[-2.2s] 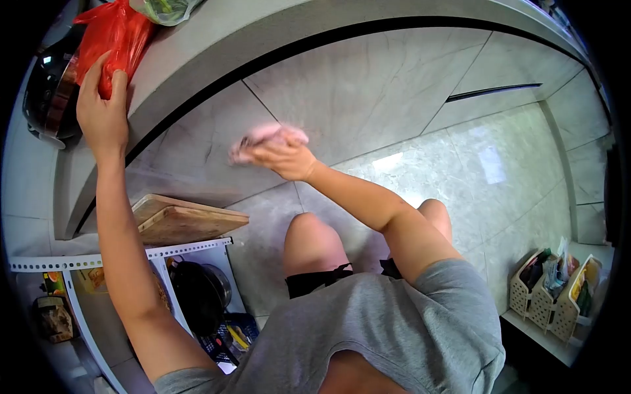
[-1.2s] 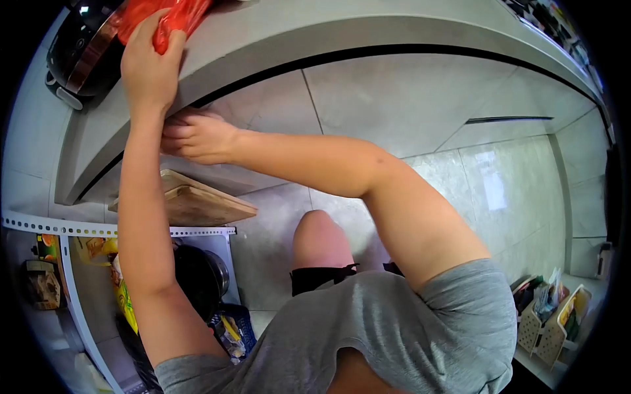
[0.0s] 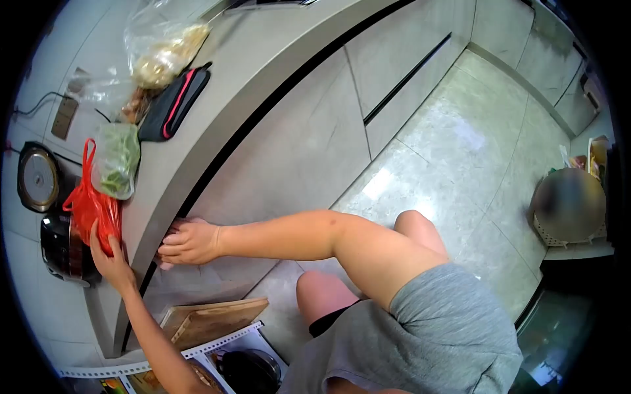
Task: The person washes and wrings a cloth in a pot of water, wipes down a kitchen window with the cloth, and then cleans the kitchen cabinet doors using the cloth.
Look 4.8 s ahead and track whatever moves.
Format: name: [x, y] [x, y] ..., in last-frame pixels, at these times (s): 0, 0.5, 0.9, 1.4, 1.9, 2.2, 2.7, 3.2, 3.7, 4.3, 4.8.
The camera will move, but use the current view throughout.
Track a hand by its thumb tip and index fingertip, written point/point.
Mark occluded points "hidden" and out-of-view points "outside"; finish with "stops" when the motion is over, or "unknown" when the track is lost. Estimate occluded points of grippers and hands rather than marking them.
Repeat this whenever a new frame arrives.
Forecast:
pink cloth: [174, 246] [313, 77] [372, 26] [375, 27] [382, 20] [385, 27] [386, 32] [390, 25] [401, 21] outside [437, 9]
left hand: [108, 236]/[96, 222] [246, 105]/[261, 56] [327, 46]/outside [316, 51]/[308, 3] [304, 47]/[309, 1] [303, 47]/[315, 3] [304, 43]/[313, 14] [306, 45]/[312, 21] outside outside outside
right hand: [172, 263]/[169, 256] [308, 94]/[314, 77] [371, 31]/[375, 23] [373, 29]/[377, 20] [375, 23]/[379, 19] [366, 36]/[379, 20] [359, 41]/[380, 22] [366, 33]/[388, 16] [384, 22]/[395, 13] outside [431, 6]/[440, 10]

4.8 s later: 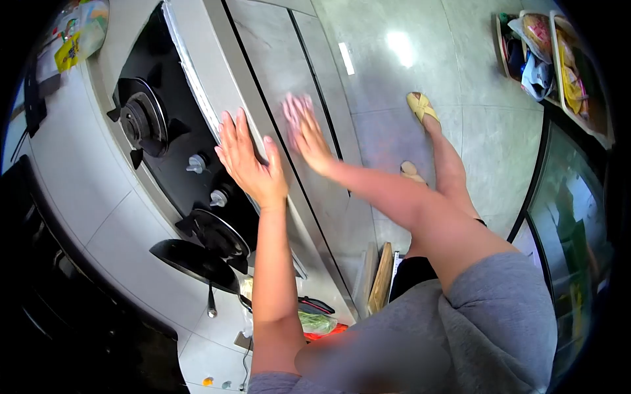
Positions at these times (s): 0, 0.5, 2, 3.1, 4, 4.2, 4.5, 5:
pink cloth: [297, 116] [293, 100] [296, 31] [335, 98] [342, 130] [318, 70] outside [314, 146]
left hand: [271, 138]/[243, 114] [269, 135]/[241, 110] [268, 130]/[239, 111] [271, 128]/[235, 112] [271, 138]/[234, 125] [266, 136]/[236, 118] [263, 138]/[235, 115] [260, 141]/[231, 116]
right hand: [294, 131]/[296, 105] [290, 111]/[290, 86] [290, 27]/[289, 22] [327, 93]/[331, 91] [339, 112]/[340, 116] [313, 62]/[316, 60] outside [303, 124]/[296, 135]

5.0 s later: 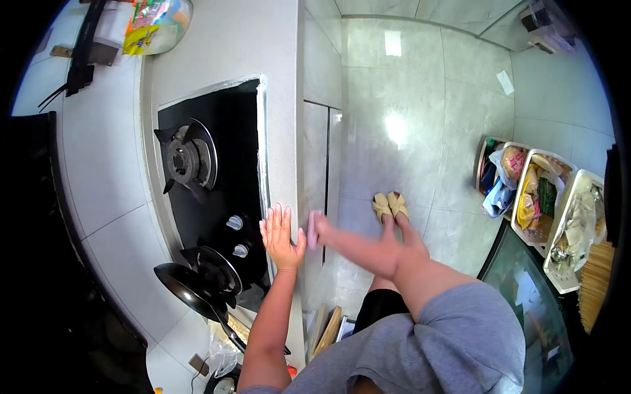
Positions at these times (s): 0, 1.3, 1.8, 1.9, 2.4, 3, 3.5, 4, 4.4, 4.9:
pink cloth: [314, 229] [326, 96] [309, 12] [317, 15] [315, 86] [331, 36] [320, 75] [338, 58] [336, 63] outside
left hand: [299, 231]/[286, 209] [285, 27]/[272, 8] outside outside outside outside outside outside outside unknown
right hand: [312, 210]/[303, 216] [330, 99]/[329, 93] [309, 17]/[318, 11] [317, 16]/[325, 15] [313, 86]/[321, 82] [329, 34]/[332, 34] [319, 76]/[326, 72] [337, 56]/[341, 58] [334, 57]/[331, 63] outside

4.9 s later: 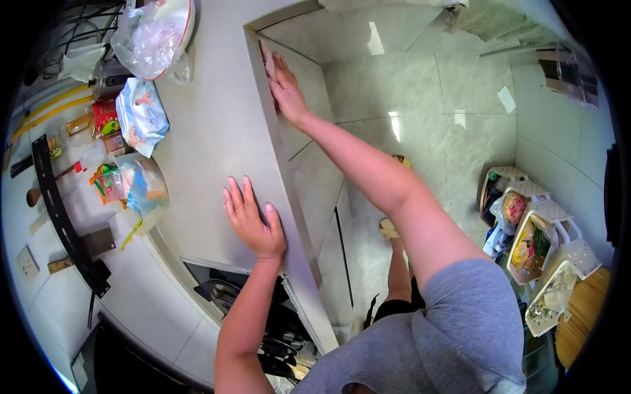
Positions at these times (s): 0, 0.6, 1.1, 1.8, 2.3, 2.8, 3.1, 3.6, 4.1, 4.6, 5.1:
pink cloth: [269, 67] [305, 153] [318, 121] [297, 90] [345, 262] [506, 249] [509, 276] [212, 144] hidden hidden hidden
right hand: [270, 77]/[270, 61] [303, 153]/[308, 138] [316, 123]/[318, 118] [295, 97]/[298, 93] [344, 248]/[336, 244] [518, 247]/[508, 236] [523, 293]/[522, 262] [550, 252]/[549, 237] [473, 331]/[478, 321] [407, 350]/[409, 345] [377, 359]/[377, 355]

